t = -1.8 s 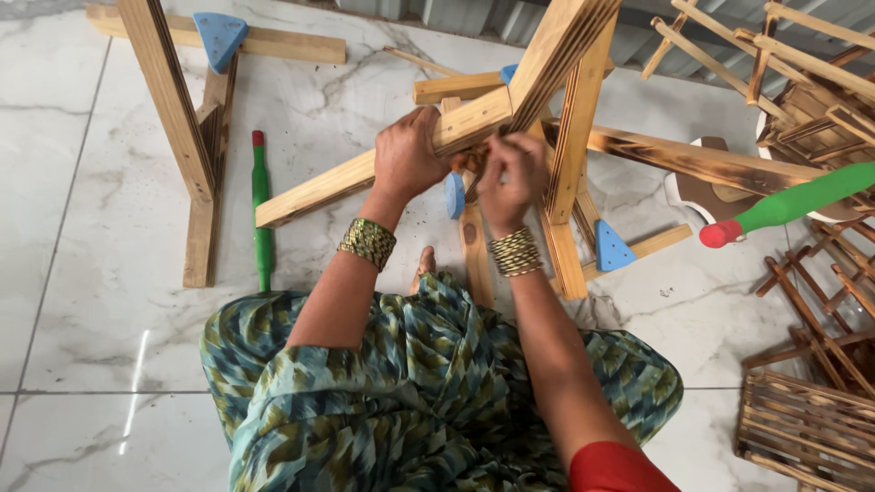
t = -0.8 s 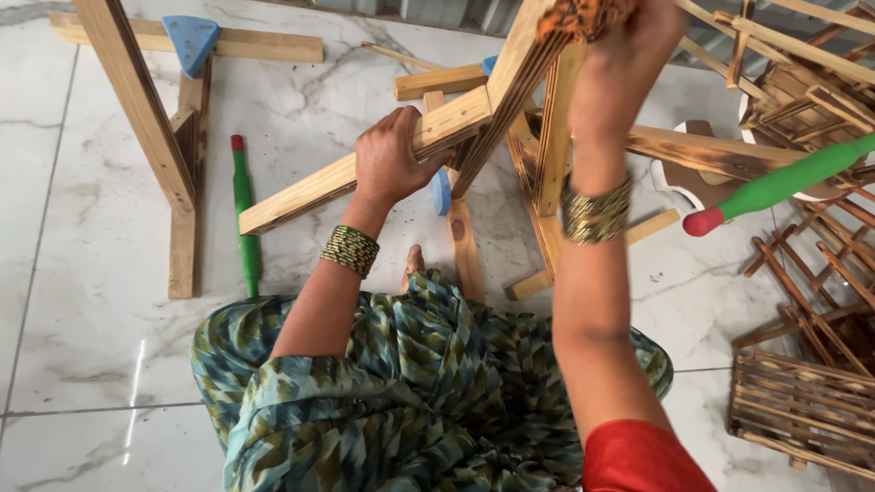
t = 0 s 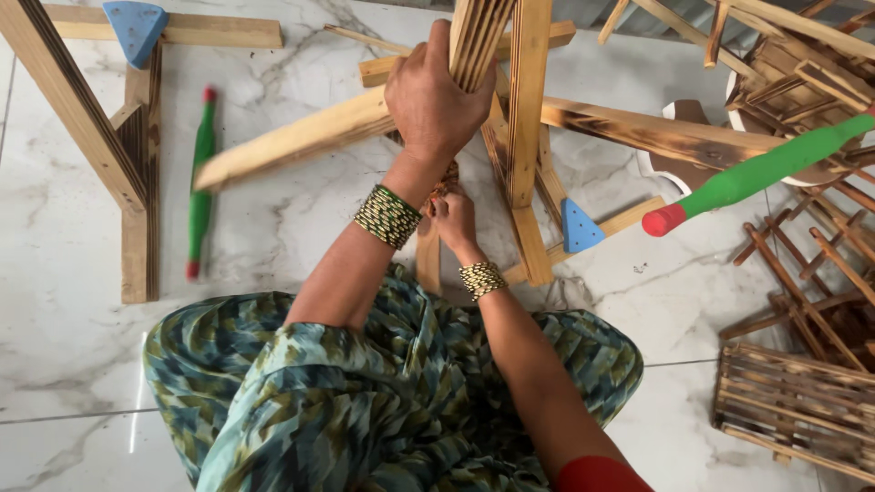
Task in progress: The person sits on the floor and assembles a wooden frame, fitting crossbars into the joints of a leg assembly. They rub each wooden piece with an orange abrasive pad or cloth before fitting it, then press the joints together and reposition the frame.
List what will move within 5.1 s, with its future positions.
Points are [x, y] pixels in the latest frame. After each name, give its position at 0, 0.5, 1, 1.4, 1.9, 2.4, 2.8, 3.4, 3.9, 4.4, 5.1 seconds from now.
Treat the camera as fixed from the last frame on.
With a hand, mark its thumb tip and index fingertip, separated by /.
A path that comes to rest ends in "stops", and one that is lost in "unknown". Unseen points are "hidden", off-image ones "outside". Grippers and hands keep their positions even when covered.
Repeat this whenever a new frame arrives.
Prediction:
wooden stand with post, arm and base: [444, 109] [419, 104] [392, 122] [370, 136] [373, 155] [368, 152] [360, 154] [348, 135] [353, 134] [356, 128] [362, 130]
orange cloth: [440, 189] [449, 163] [409, 170] [411, 176] [410, 151] [408, 88] [389, 191] [385, 203] [383, 211] [388, 207] [457, 193]
green stick with red tips: [201, 183] [212, 97] [200, 58] [190, 24] [259, 73] [275, 72] [285, 66] [288, 54] [282, 56] [288, 49] [289, 50]
left hand: [495, 58]/[449, 26] [437, 4]/[398, 1] unknown
right hand: [436, 191]/[435, 192] [452, 165]/[447, 167] [409, 164]/[398, 162] [405, 190]/[408, 202] [418, 134]/[423, 105] [415, 109]/[422, 60] [391, 191]/[385, 182] [381, 174]/[374, 167] [386, 208]/[380, 200] [385, 199]/[383, 194] [446, 198]/[448, 186]

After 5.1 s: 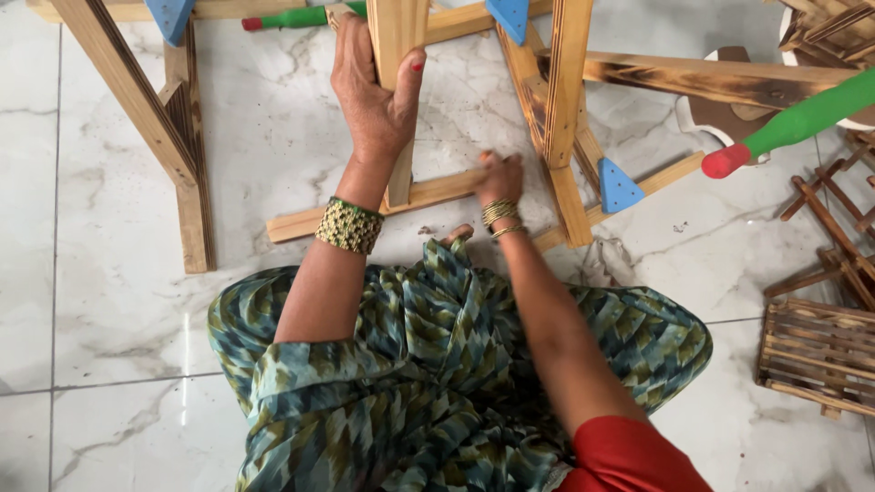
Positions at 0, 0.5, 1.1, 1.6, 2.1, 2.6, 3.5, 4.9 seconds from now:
orange cloth: [487, 160] [470, 163] [422, 127] [432, 179] [419, 184] [464, 173] [422, 182] [430, 86]
green stick with red tips: [325, 15] [305, 24] [324, 19] [318, 20] [312, 19] [310, 19] [315, 16] [300, 23]
left hand: [422, 48]/[388, 49] [431, 50]/[391, 41] [405, 42]/[387, 45] [404, 44]/[384, 46] [417, 47]/[392, 38] [424, 46]/[397, 41] [412, 50]/[393, 42] [380, 45]/[406, 39]
right hand: [476, 165]/[478, 153] [457, 166]/[457, 170] [419, 146]/[419, 141] [437, 180]/[437, 175] [414, 175]/[420, 179] [458, 167]/[458, 177] [424, 188]/[417, 186] [444, 96]/[426, 84]

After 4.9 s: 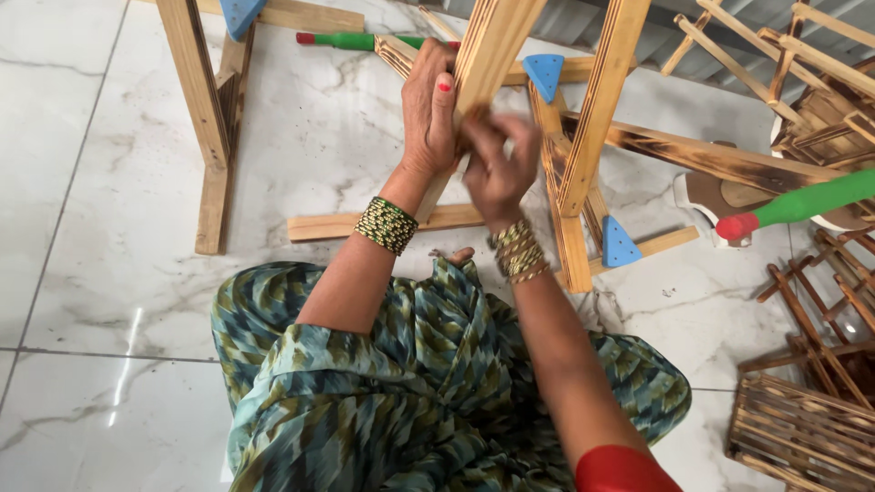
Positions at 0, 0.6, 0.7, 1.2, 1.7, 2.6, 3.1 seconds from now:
orange cloth: [473, 120] [473, 136] [471, 111] [452, 131] [534, 49] [486, 92] [514, 44]
left hand: [444, 74]/[461, 75] [448, 72]/[460, 73] [451, 73]/[461, 73] outside outside outside outside
right hand: [483, 131]/[471, 117] [471, 133]/[469, 126] [492, 107]/[485, 86] [466, 124]/[456, 109] [543, 48]/[545, 31] [488, 86]/[484, 86] [530, 8]/outside

